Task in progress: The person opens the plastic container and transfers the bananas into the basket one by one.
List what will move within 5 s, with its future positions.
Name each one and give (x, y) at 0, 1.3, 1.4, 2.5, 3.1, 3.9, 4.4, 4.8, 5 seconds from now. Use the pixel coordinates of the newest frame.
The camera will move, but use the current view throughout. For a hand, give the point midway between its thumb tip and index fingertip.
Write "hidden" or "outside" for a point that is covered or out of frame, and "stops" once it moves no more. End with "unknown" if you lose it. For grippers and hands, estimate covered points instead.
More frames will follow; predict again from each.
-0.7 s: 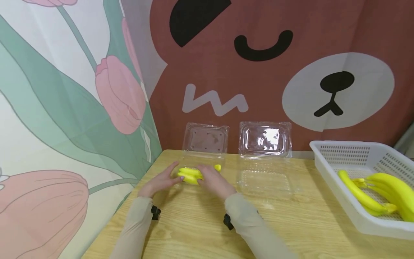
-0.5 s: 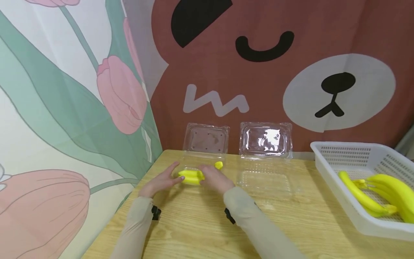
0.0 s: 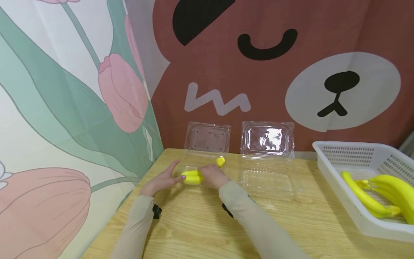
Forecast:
pair of yellow bananas: (202, 174) (204, 171) (204, 172) (203, 166) (203, 163) (217, 154) (239, 152) (259, 151) (265, 152)
right hand: (202, 180) (200, 175) (199, 175) (202, 168) (202, 164) (217, 156) (238, 155) (257, 154) (263, 154)

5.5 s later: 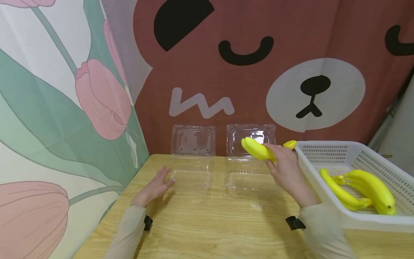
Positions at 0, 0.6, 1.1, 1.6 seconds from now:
pair of yellow bananas: (267, 153) (299, 154) (321, 154) (338, 159)
right hand: (266, 154) (297, 155) (317, 154) (330, 158)

